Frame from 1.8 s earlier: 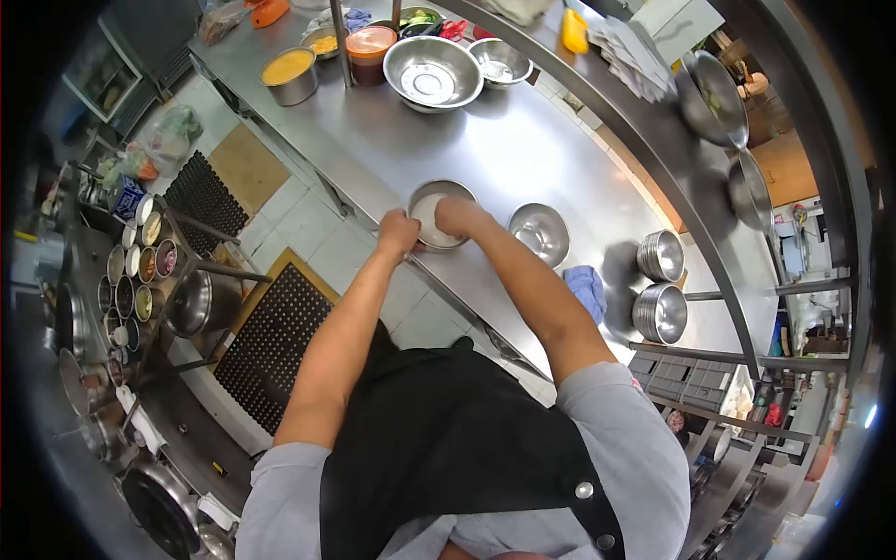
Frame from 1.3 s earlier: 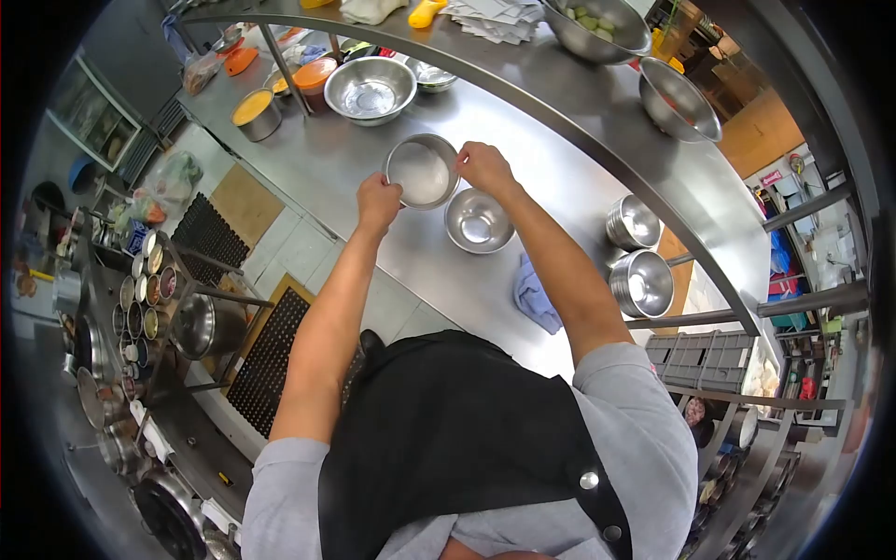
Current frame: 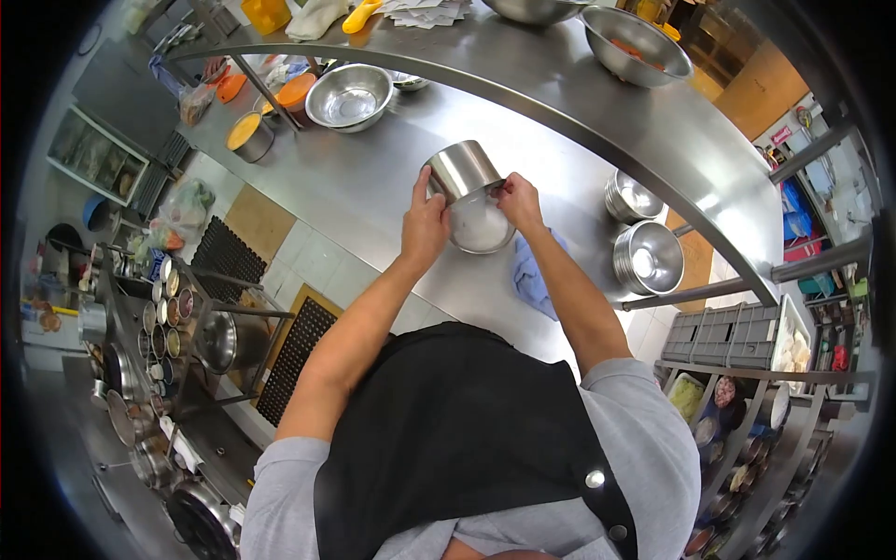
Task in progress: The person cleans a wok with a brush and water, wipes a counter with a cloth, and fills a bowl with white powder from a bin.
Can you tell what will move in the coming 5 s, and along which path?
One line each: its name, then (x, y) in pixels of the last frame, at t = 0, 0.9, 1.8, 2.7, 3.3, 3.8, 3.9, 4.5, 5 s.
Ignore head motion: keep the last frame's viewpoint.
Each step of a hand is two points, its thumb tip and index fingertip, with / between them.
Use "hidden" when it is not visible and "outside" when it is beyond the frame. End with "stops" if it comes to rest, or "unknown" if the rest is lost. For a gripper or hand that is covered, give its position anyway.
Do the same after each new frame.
straight-sided steel pot: (463, 171) (430, 169) (276, 333) (333, 254) (330, 215) (339, 214) (332, 202) (281, 312) (328, 377)
blue cloth: (535, 276) (535, 276) (316, 195) (431, 273) (385, 187) (362, 169) (394, 168) (419, 177) (464, 287)
left hand: (442, 206)/(441, 205) (411, 191)/(409, 192) (272, 355)/(274, 349) (313, 270)/(319, 272) (312, 212)/(310, 205) (326, 194)/(325, 188) (319, 188)/(318, 181) (273, 326)/(273, 321) (314, 389)/(313, 389)
right hand: (501, 186)/(502, 187) (529, 202)/(542, 188) (314, 214)/(313, 196) (436, 299)/(428, 277) (362, 196)/(370, 185) (353, 186)/(351, 163) (369, 181)/(376, 168) (371, 193)/(390, 176) (462, 307)/(465, 287)

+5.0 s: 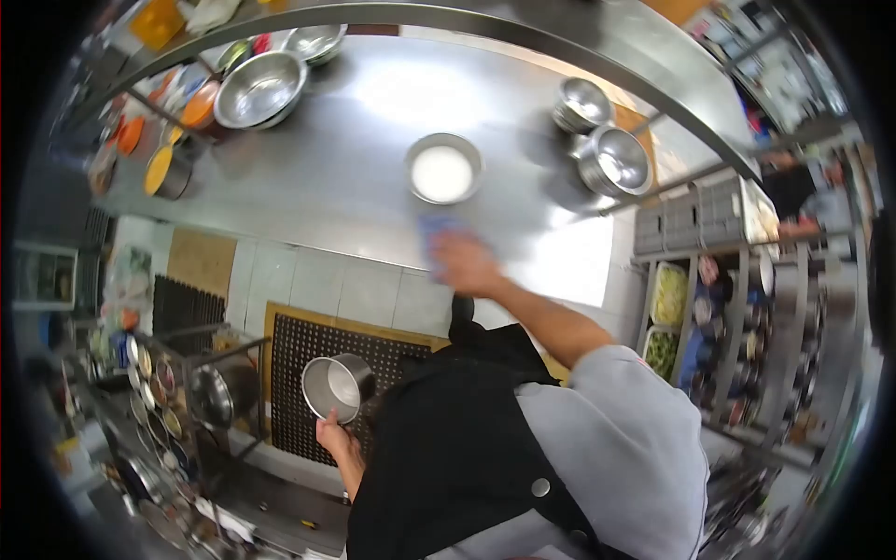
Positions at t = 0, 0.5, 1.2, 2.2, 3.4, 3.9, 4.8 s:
straight-sided steel pot: (337, 386) (333, 370) (488, 375) (686, 205) (722, 115) (751, 146) (752, 83)
blue cloth: (441, 242) (466, 213) (499, 174) (499, 174) hidden hidden hidden
left hand: (329, 405)/(328, 405) (320, 390)/(320, 391) (476, 396)/(474, 389) (687, 191)/(683, 195) (683, 68)/(675, 69) (724, 73)/(719, 71) (732, 70)/(734, 65)
right hand: (449, 262)/(445, 241) (582, 411)/(582, 412) (611, 445)/(614, 437) (712, 208)/(712, 217) (731, 121)/(730, 123) (753, 149)/(751, 150) (736, 97)/(733, 97)

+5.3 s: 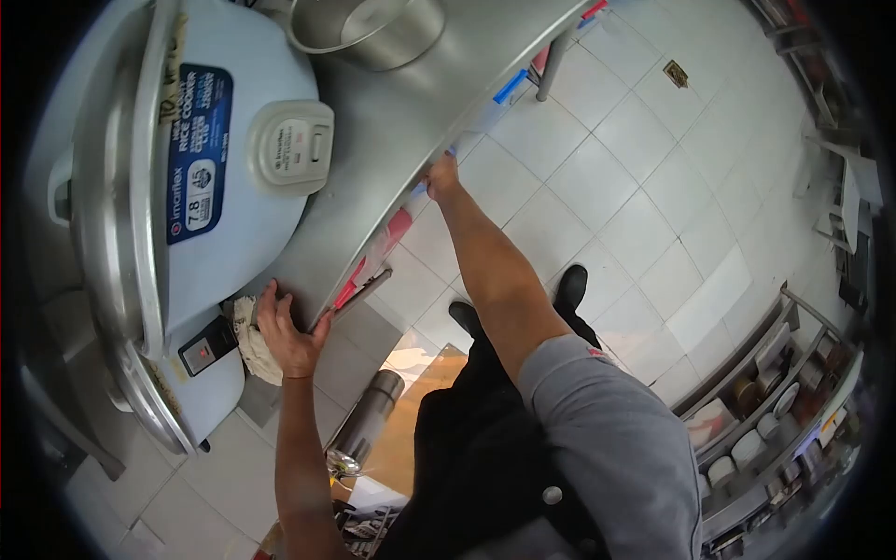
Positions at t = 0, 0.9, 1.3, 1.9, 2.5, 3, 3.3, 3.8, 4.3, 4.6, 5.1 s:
straight-sided steel pot: (368, 22) (368, 22) (368, 22) (368, 22) (368, 22) (368, 22) (368, 22) (368, 22) (368, 22) (363, 3) (413, 340)
blue plastic bin: (431, 179) (454, 245) (459, 225) stops
blue bin lid: (401, 211) (432, 239) (377, 274) (361, 286) (347, 296) stops
metal scoop: hidden hidden (423, 184) hidden hidden (425, 197) (447, 217) (423, 216) (435, 226) (451, 234) (429, 228)
left hand: (327, 308)/(292, 293) (320, 314)/(282, 298) (321, 318)/(282, 303) (320, 314)/(282, 298) (326, 309)/(289, 293) (324, 312)/(285, 296) (322, 315)/(283, 298) (326, 311)/(286, 297) (435, 252)/(402, 219) (350, 20)/(367, 36) (391, 368)/(389, 367)
right hand: (428, 139)/(421, 146) (498, 223)/(507, 230) (409, 249)/(395, 248) (402, 223)/(407, 221) (406, 154)/(407, 144) (440, 187)/(446, 186) (469, 205)/(478, 200) (431, 206)/(438, 196) (451, 227)/(459, 214) (462, 232)/(469, 215) (469, 221)/(475, 201)

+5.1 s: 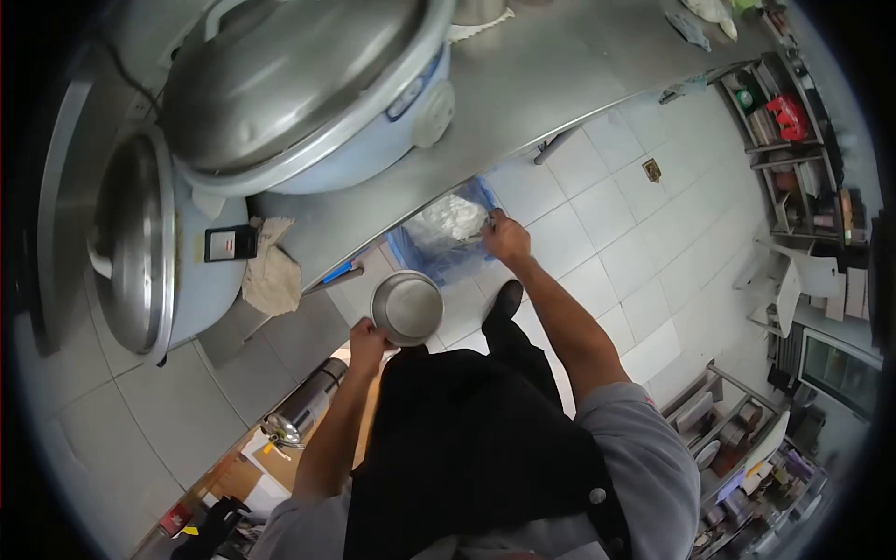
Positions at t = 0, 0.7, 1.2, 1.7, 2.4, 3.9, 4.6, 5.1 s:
straight-sided steel pot: (407, 308) (444, 239) (418, 257) (369, 311) (411, 262) (534, 138) (515, 85) (515, 85)
blue bin lid: (336, 273) (336, 273) (336, 273) (336, 273) (336, 273) (336, 273) (336, 273) (361, 263)
metal scoop: (454, 220) (417, 243) (451, 233) (437, 227) (452, 243) hidden (424, 225) (424, 225)
left hand: (386, 325)/(384, 324) (420, 251)/(416, 244) (392, 270)/(392, 269) (354, 329)/(352, 329) (388, 273)/(383, 276) (503, 163)/(501, 162) (309, 285)/(312, 284) (308, 267)/(312, 264)
right hand: (487, 222)/(494, 210) (436, 234)/(441, 230) (485, 238)/(496, 228) (454, 224)/(458, 219) (486, 242)/(496, 231) (574, 294)/(577, 296) (433, 251)/(436, 249) (386, 215)/(395, 199)

